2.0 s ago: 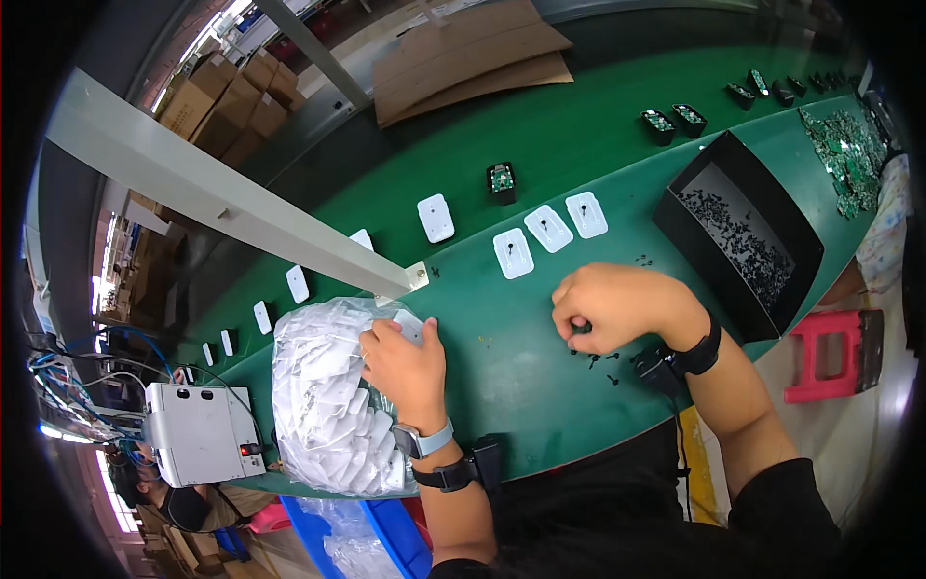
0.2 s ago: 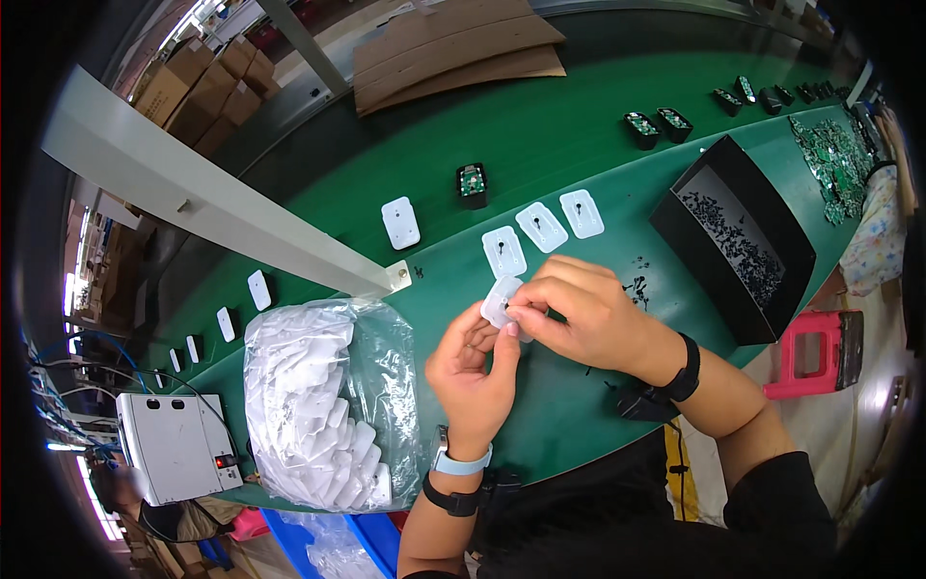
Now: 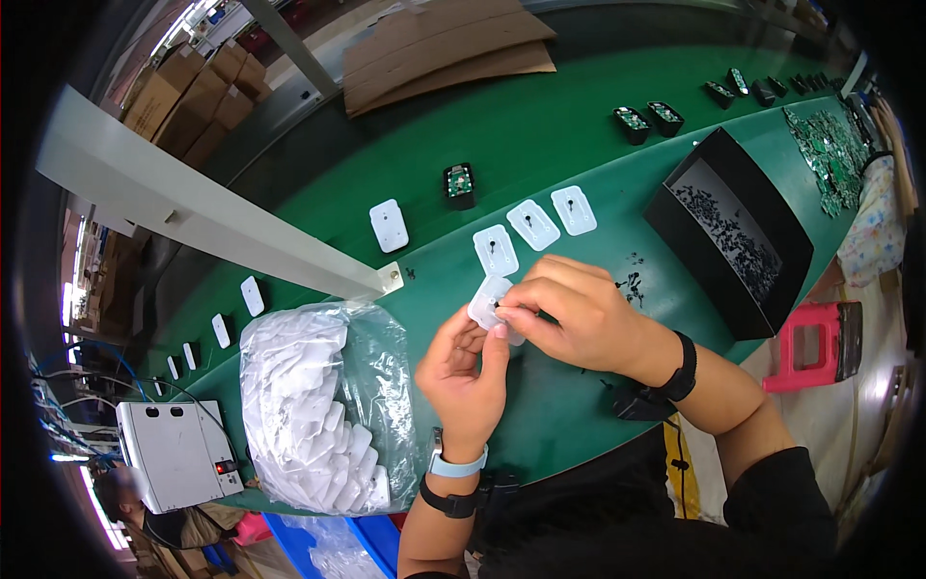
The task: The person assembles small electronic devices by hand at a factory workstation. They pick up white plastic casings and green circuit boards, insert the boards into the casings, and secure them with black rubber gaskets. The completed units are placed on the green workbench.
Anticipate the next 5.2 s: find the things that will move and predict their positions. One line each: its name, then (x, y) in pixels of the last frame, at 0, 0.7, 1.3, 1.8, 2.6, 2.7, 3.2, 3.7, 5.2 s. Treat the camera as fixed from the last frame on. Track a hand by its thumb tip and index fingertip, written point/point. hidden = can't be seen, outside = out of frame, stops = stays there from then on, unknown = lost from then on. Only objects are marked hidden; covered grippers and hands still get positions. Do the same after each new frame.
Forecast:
white plastic cover: (492, 304) (505, 319) (486, 320) (407, 299) (455, 305) (465, 303) (486, 303) (482, 302) (474, 304)
black casing with circuit board: (459, 185) (459, 185) (459, 185) (478, 230) (509, 303) (510, 307) (508, 308) (503, 309) (491, 294)
small black pin: (498, 304) (496, 311) (495, 318) (410, 290) (456, 296) (466, 294) hidden hidden hidden
left hand: (499, 328)/(476, 294) (482, 318)/(496, 289) (487, 318)/(486, 306) (409, 301)/(408, 286) (433, 307)/(457, 283) (440, 306)/(462, 281) (481, 323)/(481, 289) (483, 330)/(479, 297) (494, 326)/(465, 297)
right hand: (511, 313)/(518, 303) (509, 308)/(497, 285) (505, 312)/(504, 283) (431, 202)/(429, 176) (523, 306)/(509, 267) (518, 311)/(506, 271) (515, 315)/(507, 282) (513, 322)/(502, 290) (507, 310)/(502, 279)

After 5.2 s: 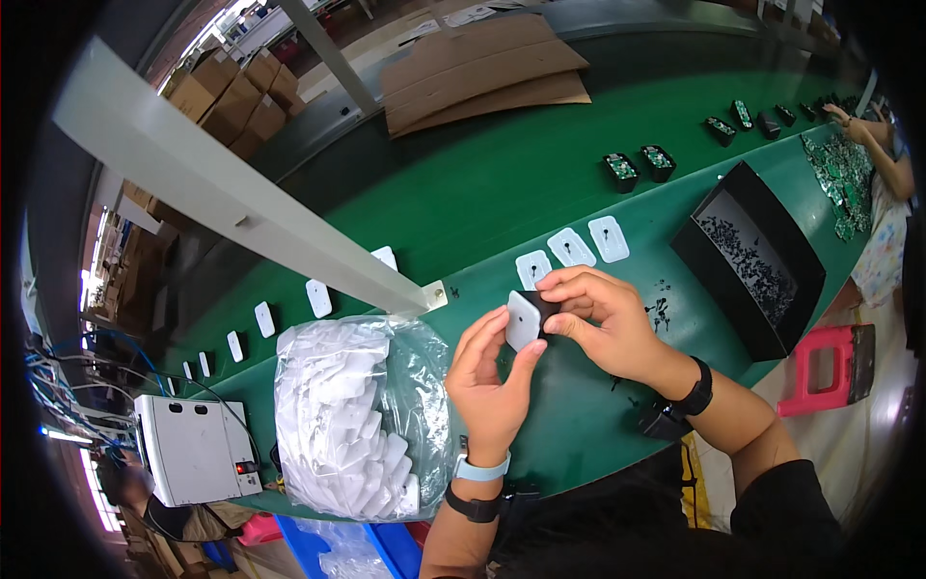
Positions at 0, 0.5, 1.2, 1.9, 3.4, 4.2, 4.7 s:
white plastic cover: (522, 321) (468, 224) (482, 223) stops
left hand: (535, 343)/(510, 315) (535, 332)/(493, 302) (509, 336)/(501, 324) (403, 419)/(384, 401) (455, 404)/(395, 365) (549, 322)/(552, 302) (562, 337)/(555, 305)
right hand: (549, 329)/(546, 300) (484, 221)/(479, 200) (621, 305)/(618, 306) (623, 322)/(629, 321) (605, 314)/(609, 315) (578, 326)/(582, 319) (574, 321)/(582, 308)

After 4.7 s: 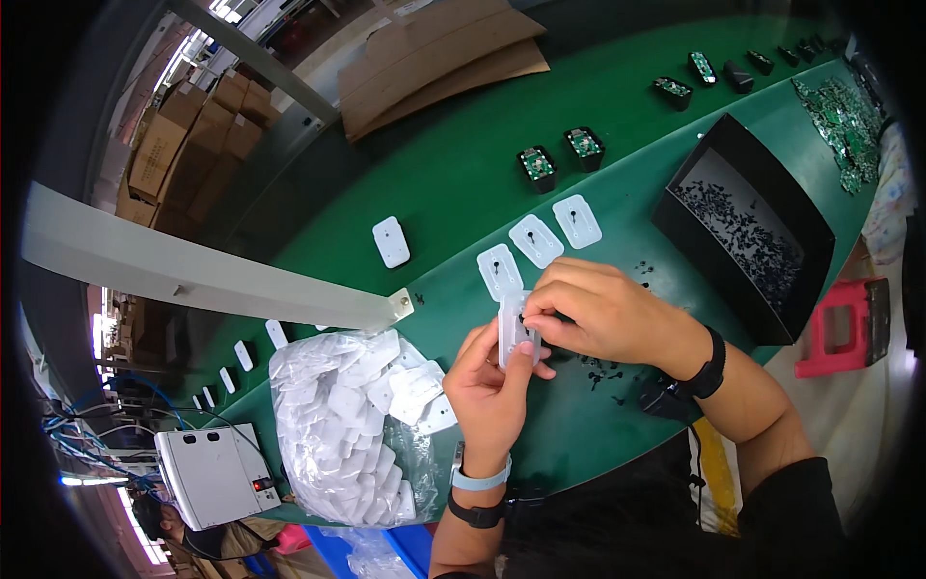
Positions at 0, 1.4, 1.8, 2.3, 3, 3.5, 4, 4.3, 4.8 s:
white plastic cover: (517, 330) (517, 340) (455, 326) (456, 317) (491, 311) (478, 311) (443, 213) (453, 203) (413, 226)
black casing with circuit board: (537, 168) (537, 168) (504, 178) (507, 332) (509, 315) (491, 299) (462, 189) hidden hidden
small black pin: (522, 318) hidden (467, 304) (466, 300) hidden hidden hidden hidden hidden
left hand: (527, 342)/(517, 307) (522, 337)/(524, 323) (460, 314)/(473, 304) (436, 322)/(460, 292) (496, 334)/(489, 304) (509, 328)/(481, 306) (514, 318)/(472, 301) (516, 320)/(481, 304) (501, 325)/(482, 312)
right hand: (536, 326)/(541, 312) (537, 340)/(526, 315) (510, 192)/(517, 166) (531, 307)/(514, 263) (520, 313)/(512, 281) (506, 313)/(503, 278) (456, 205)/(448, 180) (465, 195)/(463, 170) (560, 209)/(561, 214)

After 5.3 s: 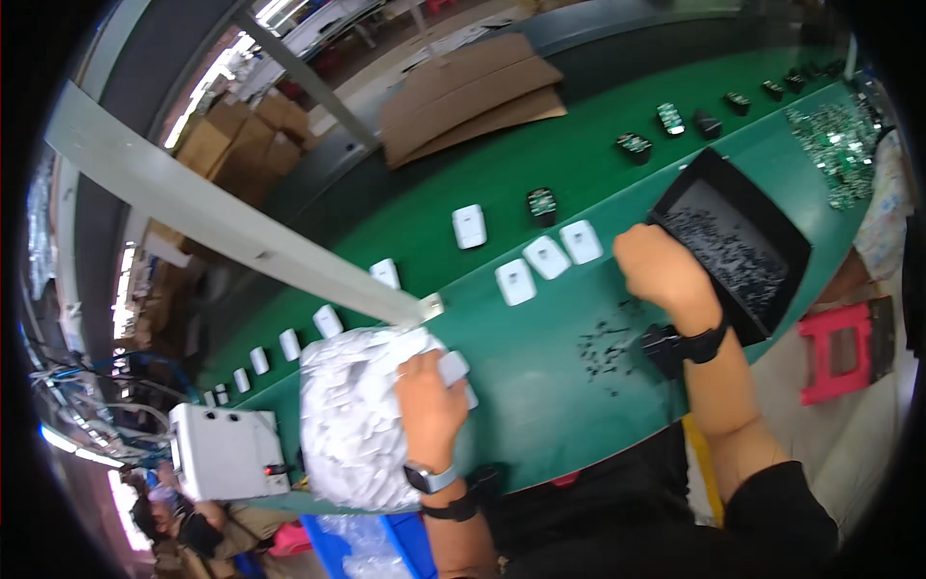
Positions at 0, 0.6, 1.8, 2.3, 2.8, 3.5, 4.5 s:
white plastic cover: (451, 368) (470, 318) (507, 318) (511, 317) (519, 324) (521, 329) (524, 335)
left hand: (456, 382)/(442, 357) (488, 318)/(461, 283) (503, 322)/(495, 306) (514, 324)/(505, 301) (517, 328)/(514, 306) (524, 328)/(517, 307) (525, 331)/(525, 320)
right hand: (639, 268)/(637, 264) (647, 265)/(643, 264) (531, 314)/(531, 306) (531, 312)/(538, 304) (537, 332)/(531, 302) (541, 332)/(537, 310) (533, 338)/(529, 325)

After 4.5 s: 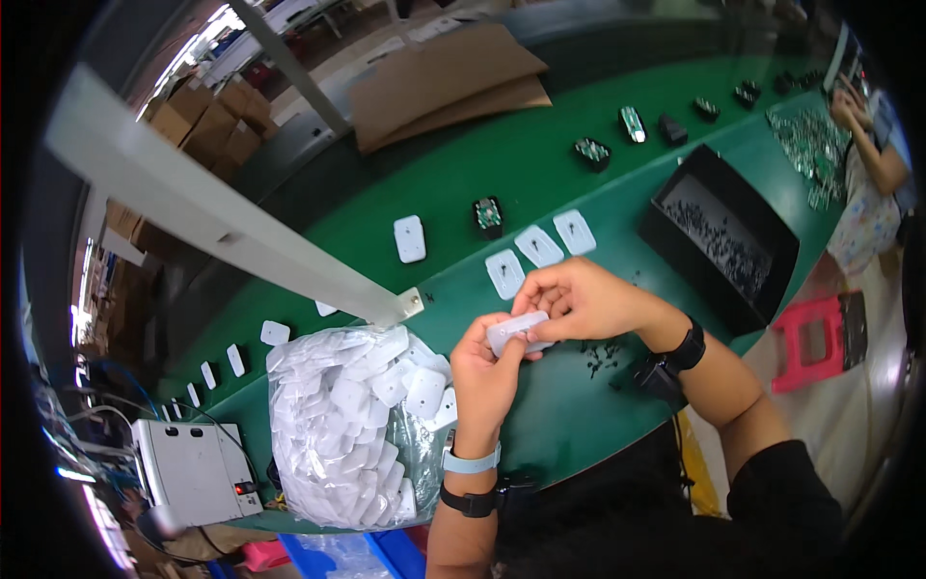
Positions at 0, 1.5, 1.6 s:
white plastic cover: (518, 333) (509, 301) (509, 301)
black casing with circuit board: (488, 217) (531, 301) (532, 302)
left hand: (517, 329)/(517, 317) (504, 321)/(501, 293) (506, 321)/(502, 293)
right hand: (532, 336)/(525, 322) (529, 301)/(527, 275) (529, 303)/(526, 277)

